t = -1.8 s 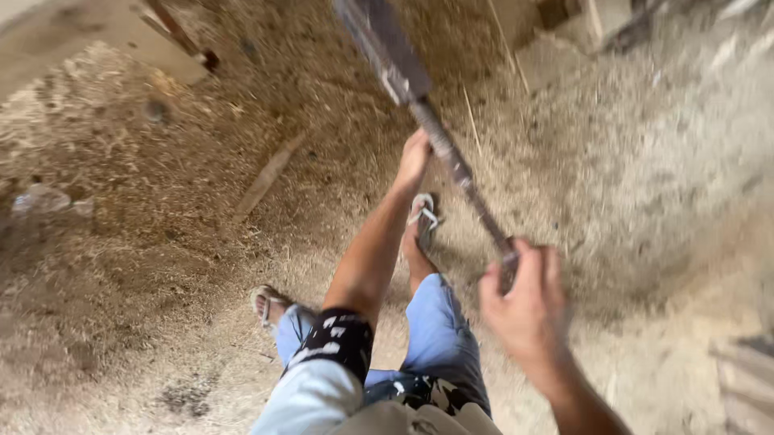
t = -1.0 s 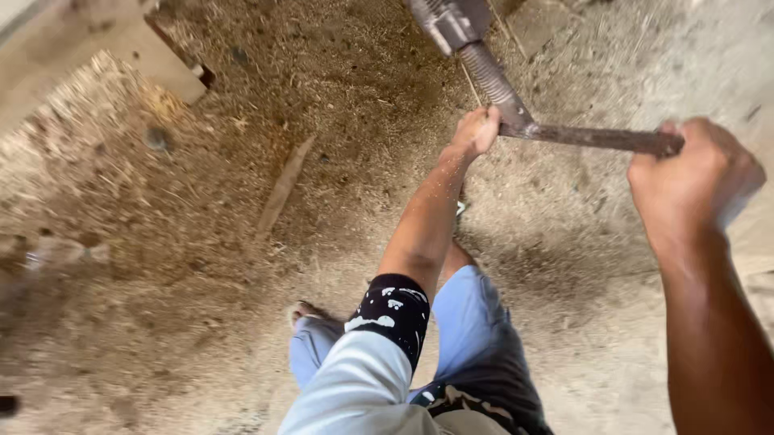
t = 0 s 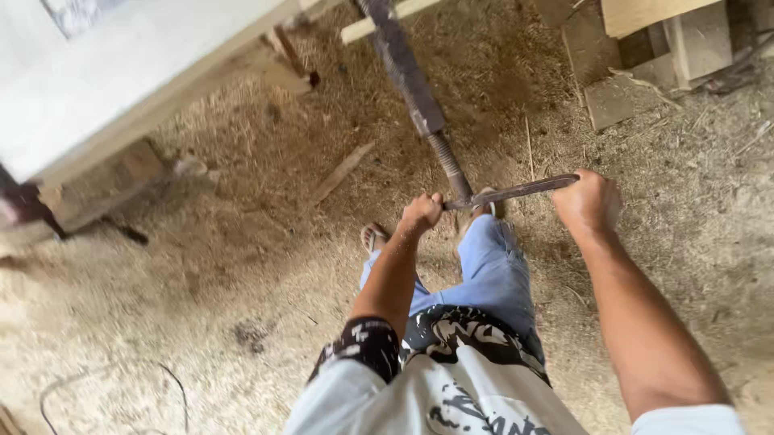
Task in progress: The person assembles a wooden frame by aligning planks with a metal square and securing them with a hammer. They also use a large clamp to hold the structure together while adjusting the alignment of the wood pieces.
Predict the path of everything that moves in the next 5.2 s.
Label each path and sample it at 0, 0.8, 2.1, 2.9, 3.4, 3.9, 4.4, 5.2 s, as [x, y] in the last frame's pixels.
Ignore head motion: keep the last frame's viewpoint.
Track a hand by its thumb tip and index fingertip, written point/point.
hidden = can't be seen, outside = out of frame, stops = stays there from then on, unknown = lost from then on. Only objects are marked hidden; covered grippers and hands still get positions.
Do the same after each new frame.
bar clamp's metal crank handle: [498, 196] [452, 215] [446, 231] [473, 211] [489, 201] stops
dark L-shaped metal square: [82, 12] [82, 12] [82, 12] [82, 12] [82, 12] [82, 12] [305, 41] [310, 72]
left hand: [438, 195]/[431, 205] [429, 228]/[420, 239] [455, 217]/[455, 226] [458, 213]/[471, 225] [287, 248]/[297, 252] [134, 49]/[137, 46] outside outside
right hand: [569, 183]/[567, 193] [511, 171]/[512, 171] [475, 168]/[478, 173] [561, 100]/[558, 109] [449, 131]/[452, 134] outside outside outside

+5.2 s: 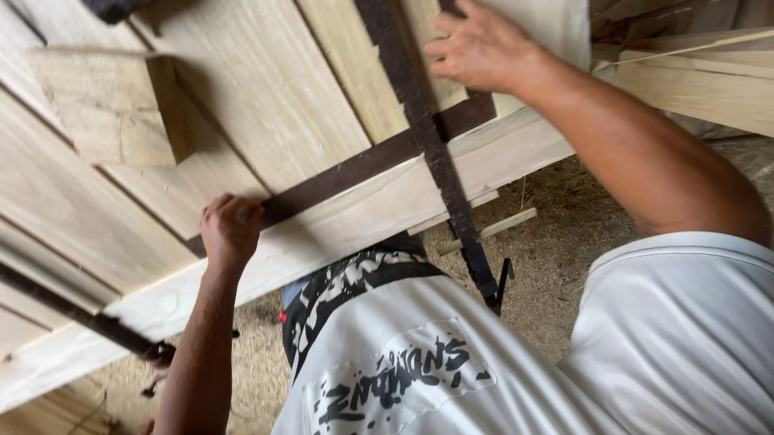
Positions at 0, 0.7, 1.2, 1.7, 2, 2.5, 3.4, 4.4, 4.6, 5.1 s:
dark L-shaped metal square: [357, 169] [360, 165] [364, 165] [361, 164] [365, 163] [362, 162] [355, 165] [364, 172] [369, 171] [376, 174]
left hand: [259, 209]/[256, 209] [259, 203]/[257, 203] [258, 205]/[256, 204] [258, 203]/[256, 203] [258, 201]/[258, 202] [255, 200]/[256, 202] [252, 210]/[260, 201] [269, 231]/[264, 205] [268, 235]/[265, 209] [288, 235]/[271, 208]
right hand: [461, 62]/[454, 65] [464, 60]/[460, 59] [462, 66]/[452, 63] [459, 65]/[456, 59] [467, 59]/[455, 59] [468, 59]/[462, 58] [471, 65]/[465, 59] [542, 46]/[512, 47] [625, 158]/[617, 137] [540, 379]/[544, 368]

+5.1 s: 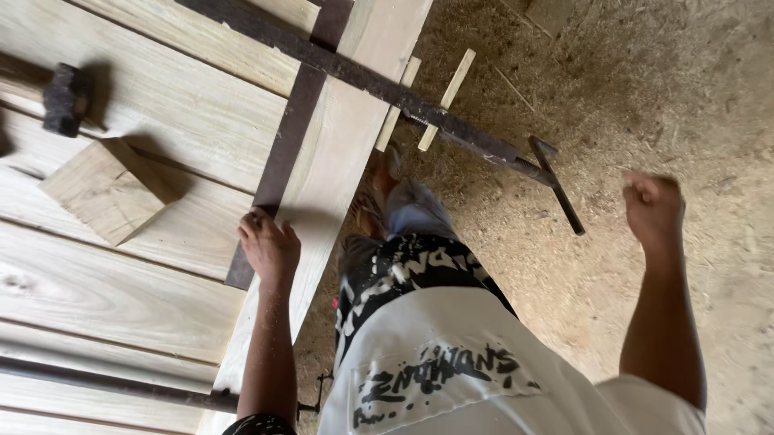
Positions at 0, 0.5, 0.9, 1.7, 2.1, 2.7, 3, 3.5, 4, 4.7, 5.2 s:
left hand: [285, 226]/[256, 211] [342, 248]/[303, 225] [430, 245]/[415, 237] [572, 261]/[564, 265] [608, 184]/[599, 185] outside outside outside outside outside outside
right hand: [629, 191]/[624, 179] [567, 313]/[560, 307] [623, 303]/[613, 303] [719, 192]/[708, 189] [724, 45]/[710, 49] outside outside outside outside outside outside

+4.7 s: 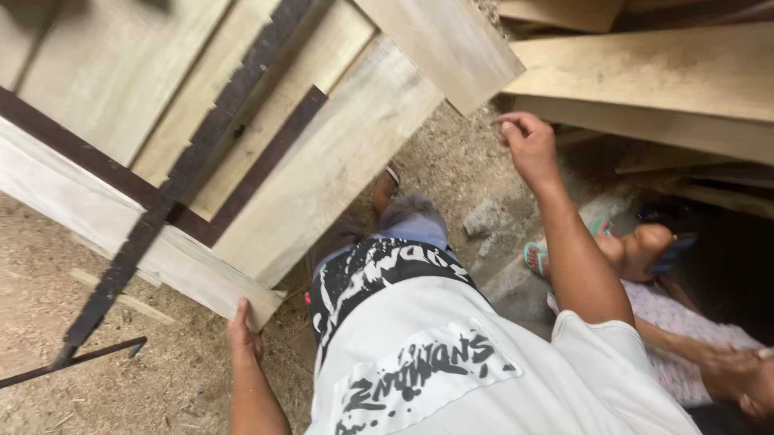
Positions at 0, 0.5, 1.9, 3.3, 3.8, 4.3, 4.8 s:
wooden-handled sledgehammer: outside outside [144, 260] [149, 365] [92, 388] [279, 243] [446, 151]
left hand: [245, 299]/[240, 305] [258, 291]/[258, 296] [290, 304]/[288, 255] [286, 284]/[280, 273] [284, 288]/[277, 279] [286, 291]/[299, 286] [262, 225]/[258, 224]
right hand: [508, 128]/[503, 124] [344, 31]/[339, 25] [174, 209]/[181, 193] [165, 323]/[165, 314] [99, 355]/[82, 353] [343, 212]/[336, 199] [469, 174]/[462, 160]

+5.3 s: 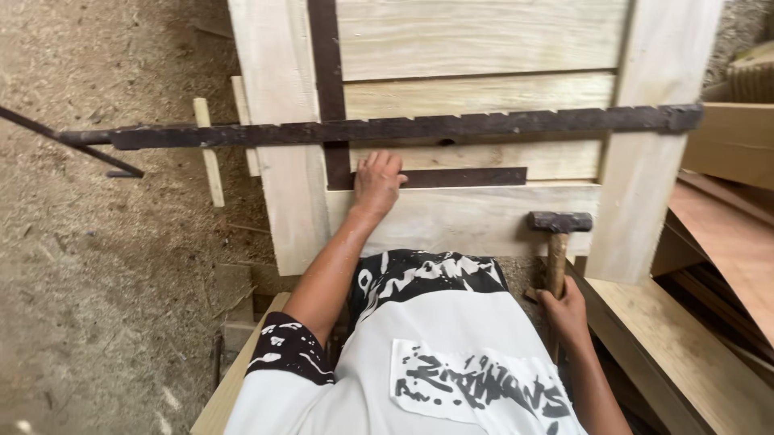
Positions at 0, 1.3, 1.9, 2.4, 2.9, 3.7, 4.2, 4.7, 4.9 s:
dark L-shaped metal square: [330, 85] [329, 97] [330, 102] [329, 102] [331, 107] [330, 103] [333, 105] [335, 111] [336, 120]
wooden-handled sledgehammer: [556, 266] [560, 263] [564, 265] [565, 261] [563, 262] [559, 265] [543, 277] [471, 337] [447, 370]
right hand: [540, 291]/[547, 284] [538, 286]/[544, 279] [544, 288]/[549, 282] [547, 286]/[551, 282] [539, 285]/[545, 280] [538, 290]/[543, 290] [527, 294]/[529, 295] [465, 362]/[460, 361] [443, 381]/[436, 379]

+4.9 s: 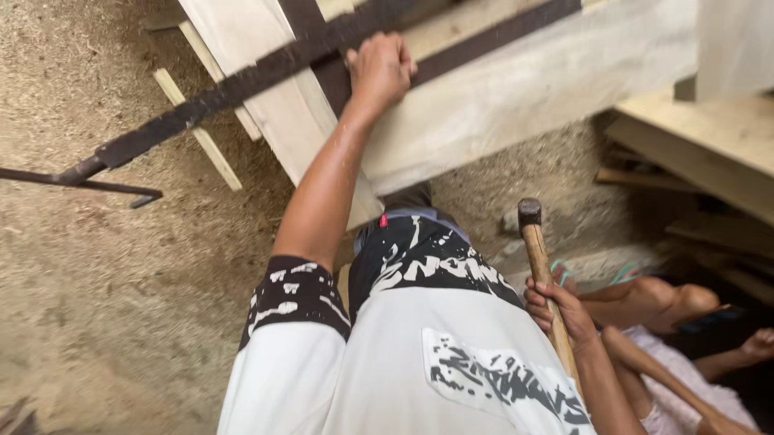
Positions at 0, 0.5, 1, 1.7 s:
dark L-shaped metal square: [312, 27] outside outside outside
wooden-handled sledgehammer: [542, 275] [489, 343] [415, 330] [392, 347]
right hand: [541, 288]/[533, 288] [493, 310]/[479, 306] [434, 286]/[424, 285] [418, 294]/[409, 291]

